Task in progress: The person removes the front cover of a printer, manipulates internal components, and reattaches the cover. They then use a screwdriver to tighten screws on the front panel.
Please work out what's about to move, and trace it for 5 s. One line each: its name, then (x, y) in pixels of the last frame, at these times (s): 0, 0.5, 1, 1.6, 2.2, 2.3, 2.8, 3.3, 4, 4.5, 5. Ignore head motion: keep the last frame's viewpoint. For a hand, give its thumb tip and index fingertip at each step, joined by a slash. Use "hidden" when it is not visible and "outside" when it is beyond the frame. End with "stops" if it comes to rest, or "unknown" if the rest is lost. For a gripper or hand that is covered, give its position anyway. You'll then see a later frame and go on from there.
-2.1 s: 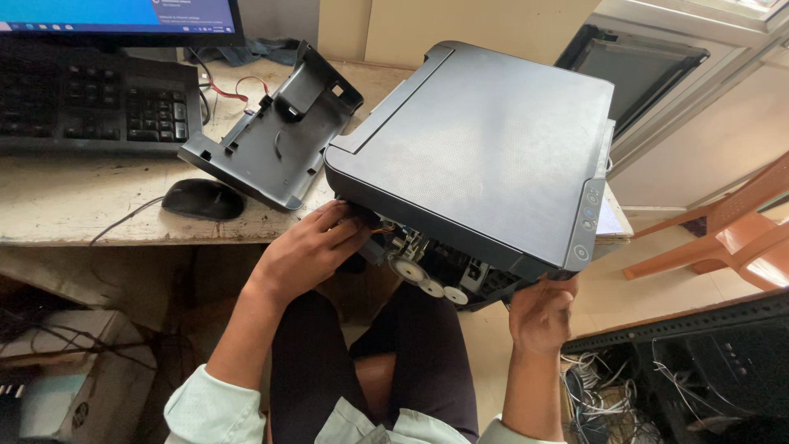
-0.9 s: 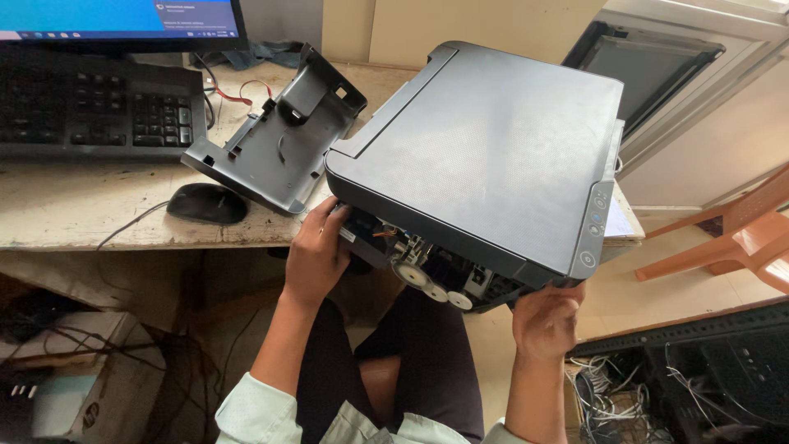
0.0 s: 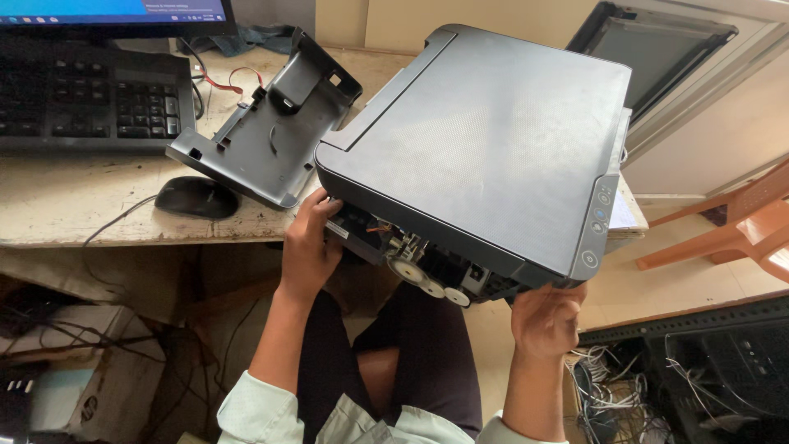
dark grey printer: (475, 166) (478, 166) (475, 167) (478, 163) (481, 171) (476, 172) (472, 169) (488, 174) (493, 170) (492, 171) (486, 175)
left hand: (331, 233)/(335, 201) (357, 246)/(377, 231) (350, 247)/(382, 229) (352, 242)/(374, 225) (333, 234)/(327, 192) (336, 232)/(327, 195) (337, 230)/(323, 204) (346, 238)/(335, 198) (339, 247)/(338, 204) (347, 243)/(329, 216) (351, 223)/(335, 192)
right hand: (574, 309)/(560, 250) (578, 312)/(568, 254) (578, 310)/(560, 265) (581, 315)/(568, 263) (594, 300)/(590, 247) (594, 292)/(593, 239) (580, 287)/(583, 237) (592, 300)/(596, 245) (591, 306)/(592, 254) stops

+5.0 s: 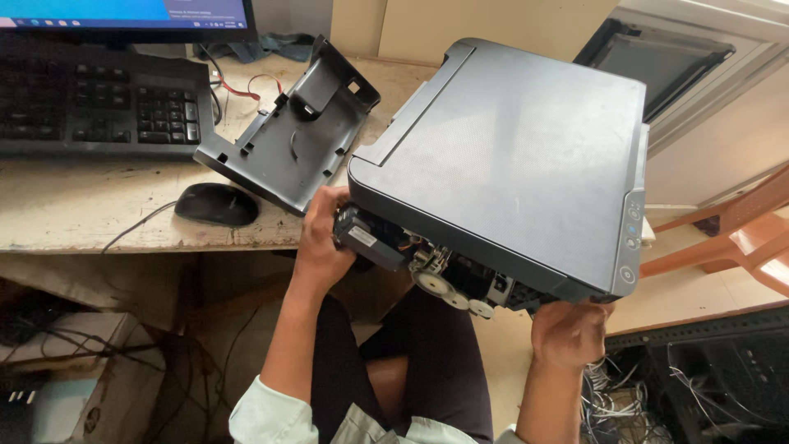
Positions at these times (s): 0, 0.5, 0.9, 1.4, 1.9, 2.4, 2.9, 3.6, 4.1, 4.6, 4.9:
left hand: (365, 225)/(352, 194) (354, 251)/(365, 205) (362, 221)/(350, 194) (367, 250)/(338, 200) (358, 251)/(353, 210) (355, 234)/(328, 206) (364, 229)/(336, 210) (384, 234)/(346, 212) (393, 248)/(349, 206) (393, 255)/(349, 207) (410, 287)/(370, 218)
right hand: (602, 311)/(600, 261) (600, 305)/(598, 261) (596, 309)/(596, 261) (596, 304)/(601, 257) (600, 308)/(598, 258) (597, 306)/(600, 259) (598, 310)/(599, 263) (607, 307)/(602, 258) (602, 303)/(593, 274) (588, 301)/(603, 245) (596, 305)/(610, 240)

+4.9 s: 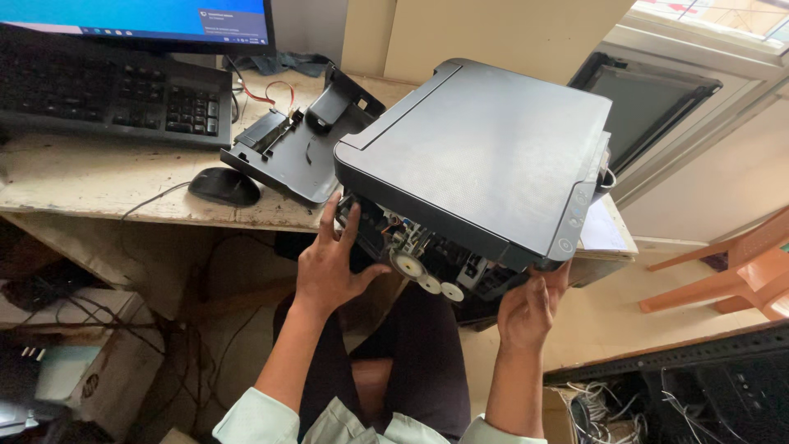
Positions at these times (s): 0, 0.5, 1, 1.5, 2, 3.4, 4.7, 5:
black plastic printer cover: (304, 143) (304, 143) (304, 143) (304, 143) (304, 143) (299, 141) (261, 345) (301, 343)
black power supply module with white label: (366, 229) (357, 251) (349, 238) (344, 225) (348, 222) (357, 250) stops
left hand: (387, 269)/(353, 203) (388, 264)/(346, 198) (383, 257)/(344, 198) (382, 252)/(350, 194) (385, 257)/(349, 199) (279, 186)/(235, 180) (283, 426)/(279, 374) (276, 390)/(314, 363)
right hand: (536, 278)/(556, 229) (535, 282)/(565, 221) (535, 281)/(551, 228) (533, 281)/(547, 234) (528, 280)/(549, 233) (529, 273)/(540, 231) (326, 382)/(315, 340) (386, 353)/(359, 329)

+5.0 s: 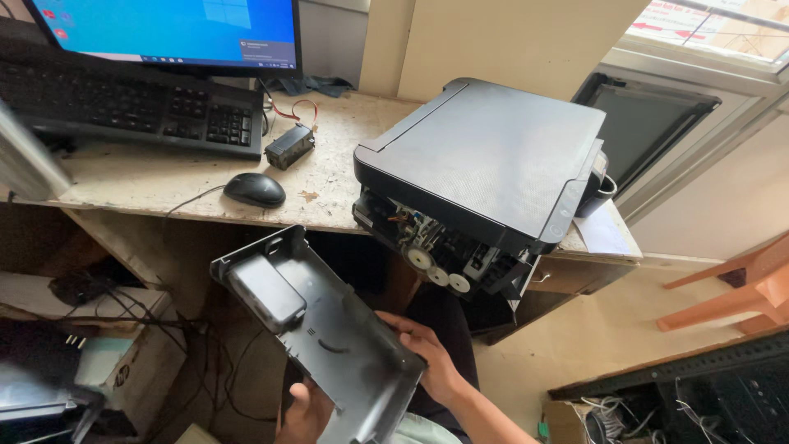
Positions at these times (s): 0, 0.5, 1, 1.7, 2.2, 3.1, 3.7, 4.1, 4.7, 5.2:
black plastic printer cover: (323, 335) (349, 347) (371, 346) (408, 333) (409, 332) (414, 320) (409, 320) (411, 318) (411, 323) (418, 320)
left hand: (299, 380)/(334, 358) (347, 379)/(368, 364) (381, 381)/(389, 347) (420, 374)/(411, 333) (420, 370)/(421, 328) (421, 346)/(428, 317) (418, 346)/(421, 318) (420, 349)/(425, 320) (421, 348)/(424, 322) (427, 348)/(432, 318)
right hand: (403, 335)/(377, 317) (475, 312)/(463, 319) (505, 262)/(493, 252) (541, 284)/(537, 284) (542, 287)/(537, 283) (539, 288)/(536, 283) (536, 284)/(532, 283) (536, 284)/(534, 277) (535, 285)/(532, 280) (537, 285)/(537, 284)

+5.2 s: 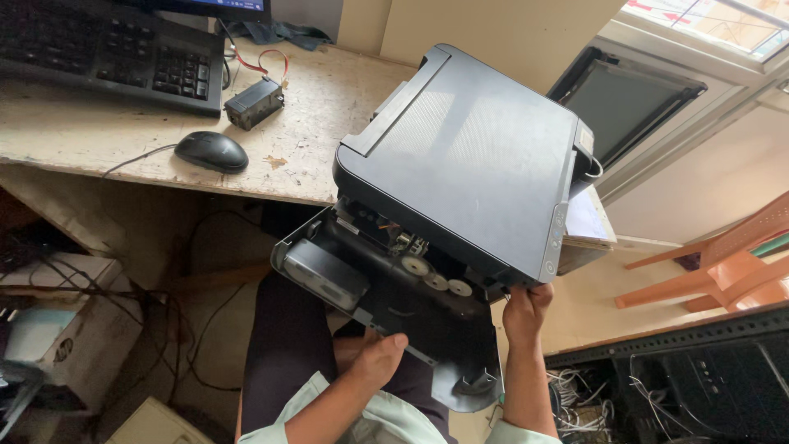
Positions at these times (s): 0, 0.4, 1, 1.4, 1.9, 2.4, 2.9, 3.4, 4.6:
dark grey printer: (459, 176) (457, 179) (460, 186) (475, 186) (473, 180) (473, 186) (473, 190) (475, 190) (469, 188)
black plastic printer cover: (390, 308) (395, 305) (425, 273) (424, 278) (433, 270) stops
left hand: (398, 339)/(404, 306) (408, 330)/(414, 294) (443, 286)/(403, 252) (440, 287)/(405, 264) (442, 275)/(400, 261) (346, 221)/(326, 180) (337, 199)/(353, 186) (334, 199)/(338, 168) (339, 187)/(345, 173)
right hand: (514, 277)/(514, 276) (514, 279)/(509, 278) (583, 311)/(526, 258) (588, 335)/(553, 246) (501, 304)/(536, 257) (498, 278)/(536, 250) (498, 278)/(536, 252) (501, 285)/(541, 247) (548, 286)/(541, 250)

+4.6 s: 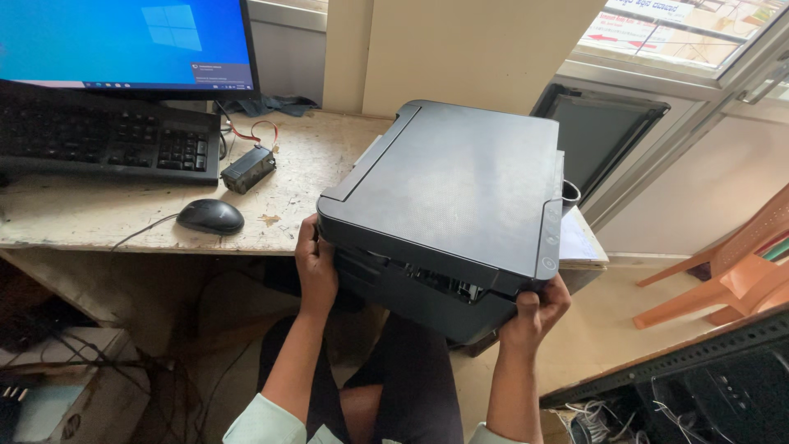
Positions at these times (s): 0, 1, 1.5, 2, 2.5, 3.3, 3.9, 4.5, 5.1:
dark grey printer: (444, 215) (419, 190) (419, 193) (448, 200) (448, 194) (409, 192) (423, 194) (436, 192) (439, 200)
black plastic printer cover: (419, 298) (338, 245) (318, 225) hidden hidden (313, 242) (330, 243) (328, 248) (321, 249)
left hand: (327, 227)/(334, 215) (410, 285)/(336, 250) (421, 237)/(412, 220) (386, 208)/(373, 194) (377, 212)/(344, 188) (273, 206)/(289, 169) (284, 115)/(320, 111) (302, 96)/(338, 113) (314, 100)/(341, 117)
right hand: (527, 295)/(523, 265) (441, 251)/(411, 207) (517, 220)/(585, 200) (509, 253)/(565, 242) (513, 262)/(593, 253) (409, 229)/(403, 201) (415, 215)/(409, 191) (425, 199)/(416, 172) (427, 170)/(424, 140)

